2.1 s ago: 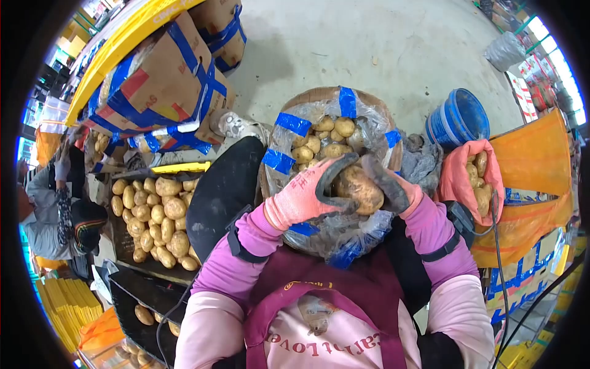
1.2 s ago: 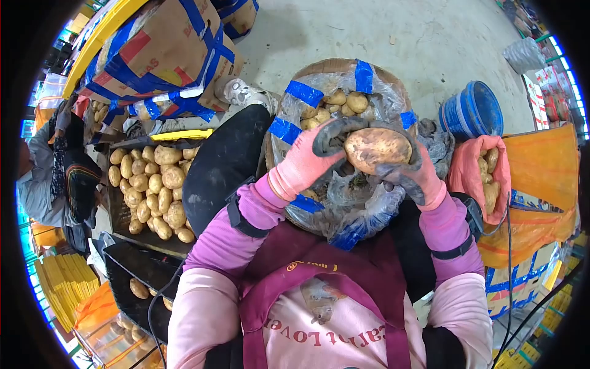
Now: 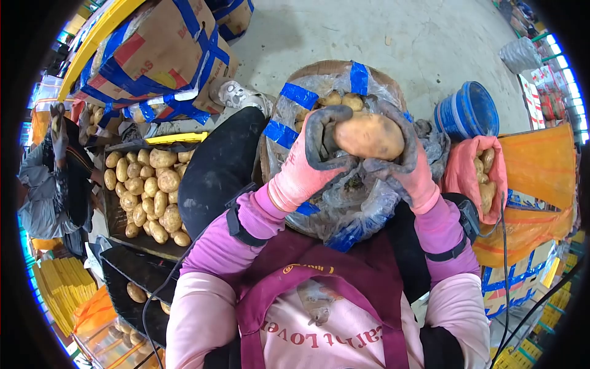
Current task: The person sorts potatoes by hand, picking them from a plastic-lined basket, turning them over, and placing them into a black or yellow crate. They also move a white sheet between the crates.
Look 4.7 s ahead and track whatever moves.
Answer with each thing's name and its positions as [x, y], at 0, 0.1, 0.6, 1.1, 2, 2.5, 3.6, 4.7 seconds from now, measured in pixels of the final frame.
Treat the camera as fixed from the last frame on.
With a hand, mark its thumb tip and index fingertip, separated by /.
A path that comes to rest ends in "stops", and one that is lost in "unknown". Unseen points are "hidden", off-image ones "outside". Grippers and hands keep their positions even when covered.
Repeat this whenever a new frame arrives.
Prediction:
large oblong potato: [369, 137] [366, 138] [366, 142] [366, 154] [359, 152] [368, 140] [166, 162] [180, 157]
left hand: [354, 162]/[345, 112] [352, 160]/[344, 111] [350, 158]/[349, 111] [328, 149]/[339, 121] [345, 158]/[344, 126] [334, 135]/[347, 133] [164, 170]/[156, 164] [341, 174]/[349, 155]
right hand: [365, 166]/[385, 111] [366, 167]/[382, 113] [366, 173]/[381, 117] [371, 181]/[379, 130] [365, 173]/[363, 122] [401, 124]/[370, 126] [370, 139]/[361, 129] [343, 134]/[340, 121]

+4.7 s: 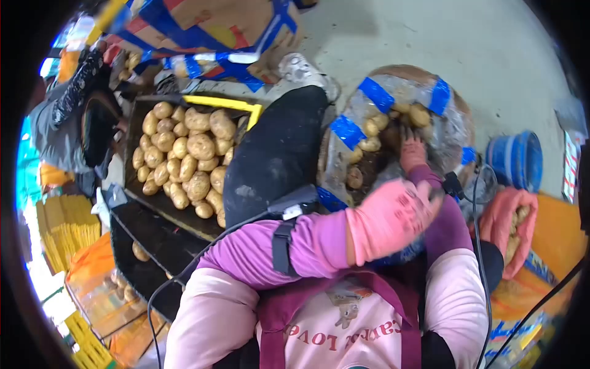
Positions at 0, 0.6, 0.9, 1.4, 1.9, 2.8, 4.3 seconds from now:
very large muddy potato: [393, 138] [400, 151] [443, 215] [431, 215] [462, 210] [465, 219] [418, 279]
left hand: [412, 208]/[426, 190] [408, 221]/[419, 185] [420, 181]/[425, 142] [423, 165]/[421, 161] [447, 189]/[451, 161] [420, 172]/[428, 156] [400, 285]/[426, 227]
right hand: [402, 145]/[402, 130] [407, 153]/[405, 148] [445, 222]/[438, 181] [423, 230]/[436, 192] [487, 205]/[452, 181] [494, 215]/[460, 179] [437, 287]/[457, 241]

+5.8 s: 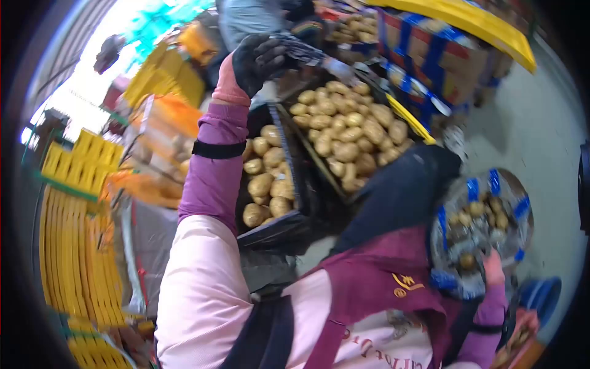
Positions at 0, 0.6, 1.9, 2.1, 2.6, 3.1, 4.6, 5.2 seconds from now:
large oblong potato: [382, 115] [382, 115] [382, 115] [382, 115] [382, 115] [382, 115] [398, 132] [393, 134]
smooth oval potato: [467, 262] [470, 257] [507, 240] [509, 238] [511, 240] [377, 129] hidden hidden
left hand: [245, 47]/[265, 38] [513, 205]/[521, 195] [512, 223]/[514, 224] [515, 210]/[517, 217] [502, 252]/[525, 221] [384, 140]/[385, 122] [406, 152]/[400, 135] [409, 144]/[398, 141]
right hand: [478, 253]/[481, 246] [478, 254]/[484, 253] [527, 243]/[506, 226] [525, 240]/[507, 226] [525, 241]/[504, 230] [505, 243]/[495, 239] [484, 239]/[477, 238] [482, 240]/[475, 239]

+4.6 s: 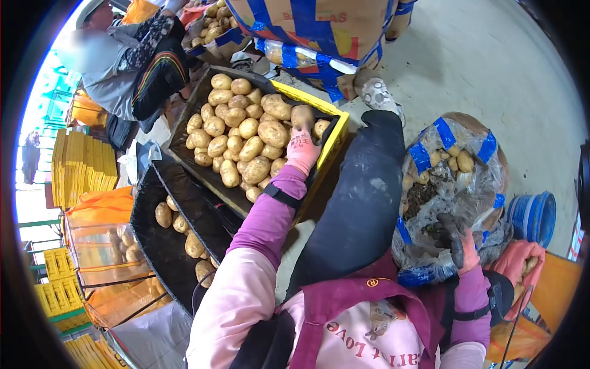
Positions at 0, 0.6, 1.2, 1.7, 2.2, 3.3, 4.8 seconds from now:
left hand: [319, 141]/[305, 123] [322, 125]/[309, 125] [314, 141]/[312, 120] [310, 123]/[297, 120] [404, 107]/[404, 93] [471, 235]/[480, 212] [477, 274]/[500, 200]
right hand: [451, 223]/[442, 217] [449, 226]/[440, 220] [449, 229]/[441, 222] [450, 231]/[445, 223] [461, 192]/[458, 190] [422, 176]/[424, 172] [485, 241]/[485, 219]

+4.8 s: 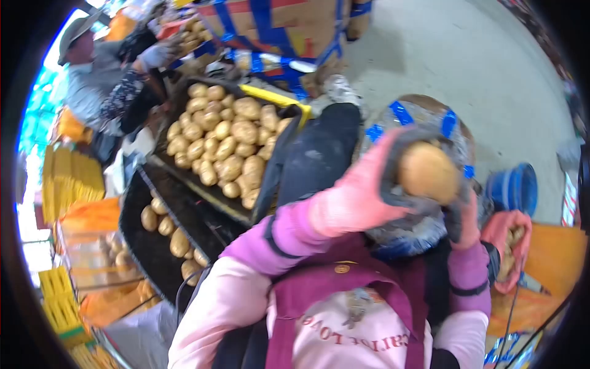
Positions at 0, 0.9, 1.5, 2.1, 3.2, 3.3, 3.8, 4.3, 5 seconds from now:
oval golden potato: [429, 173] [263, 127] [257, 149] stops
flat speckled potato: hidden hidden [430, 140] [430, 140] [418, 201] [420, 202] [423, 205] [420, 210] [417, 192]
left hand: [431, 211]/[430, 133] [272, 143]/[261, 105] [252, 152]/[251, 140] [250, 145]/[242, 141] [436, 223]/[445, 157] [443, 218]/[449, 172] [435, 231]/[451, 176] [440, 190]/[446, 177] [442, 201]/[445, 179]
right hand: [444, 193]/[440, 172] [450, 184]/[440, 170] [435, 161]/[425, 160] [423, 157]/[426, 155] [466, 203]/[434, 168] [467, 212]/[439, 181] [469, 217]/[450, 187] [472, 214]/[450, 193] [470, 202]/[436, 193]

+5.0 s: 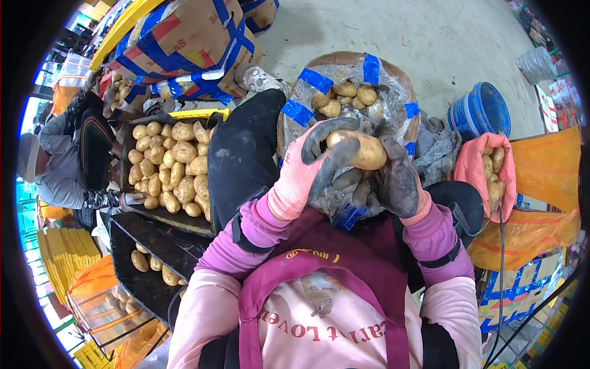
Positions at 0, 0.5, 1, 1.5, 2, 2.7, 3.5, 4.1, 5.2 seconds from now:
flat speckled potato: [357, 149] [359, 157] [361, 158] [320, 137] hidden hidden hidden hidden hidden
roundish yellow potato: hidden hidden hidden hidden hidden hidden [329, 121] [363, 135] [81, 264]
left hand: [349, 151]/[347, 126] [341, 153]/[326, 105] [322, 140]/[322, 110] [295, 168]/[257, 116] [72, 325]/[72, 330] [285, 71]/[281, 50] [267, 73]/[274, 59] [346, 134]/[348, 109] [80, 261]/[74, 260]
right hand: [387, 139]/[347, 144] [379, 158]/[352, 141] [373, 165]/[347, 140] [348, 172]/[341, 158] [348, 153]/[336, 143] [329, 148]/[327, 136] [328, 140]/[331, 110] [354, 163]/[367, 105] [368, 154]/[360, 125]

